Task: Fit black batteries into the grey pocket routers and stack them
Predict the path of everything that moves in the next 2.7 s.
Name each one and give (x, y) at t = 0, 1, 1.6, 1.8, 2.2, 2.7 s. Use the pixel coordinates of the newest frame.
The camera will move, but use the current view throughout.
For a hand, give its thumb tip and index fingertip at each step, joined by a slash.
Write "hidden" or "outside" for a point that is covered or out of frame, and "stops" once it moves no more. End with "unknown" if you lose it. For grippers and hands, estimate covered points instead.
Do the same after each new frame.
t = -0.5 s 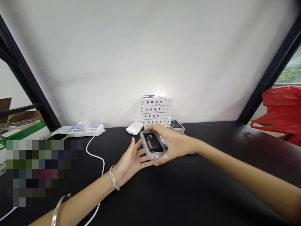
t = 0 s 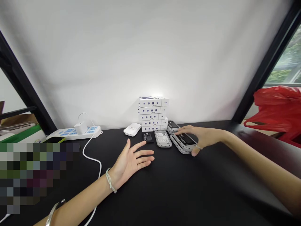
grey pocket router: (163, 139) (137, 151) (133, 150) (135, 151) (136, 154) (178, 140)
black battery: (148, 137) hidden (151, 139) (143, 135) (136, 151) (177, 136)
left hand: (133, 139)/(147, 141) (129, 139)/(141, 139) (124, 139)/(138, 140) (125, 138)/(140, 140) (128, 140)/(141, 142) (131, 139)/(148, 142)
right hand: (194, 156)/(176, 134) (139, 145)/(136, 133) (148, 146)/(147, 129) (141, 147)/(141, 126) (133, 164)/(132, 144) (189, 149)/(167, 135)

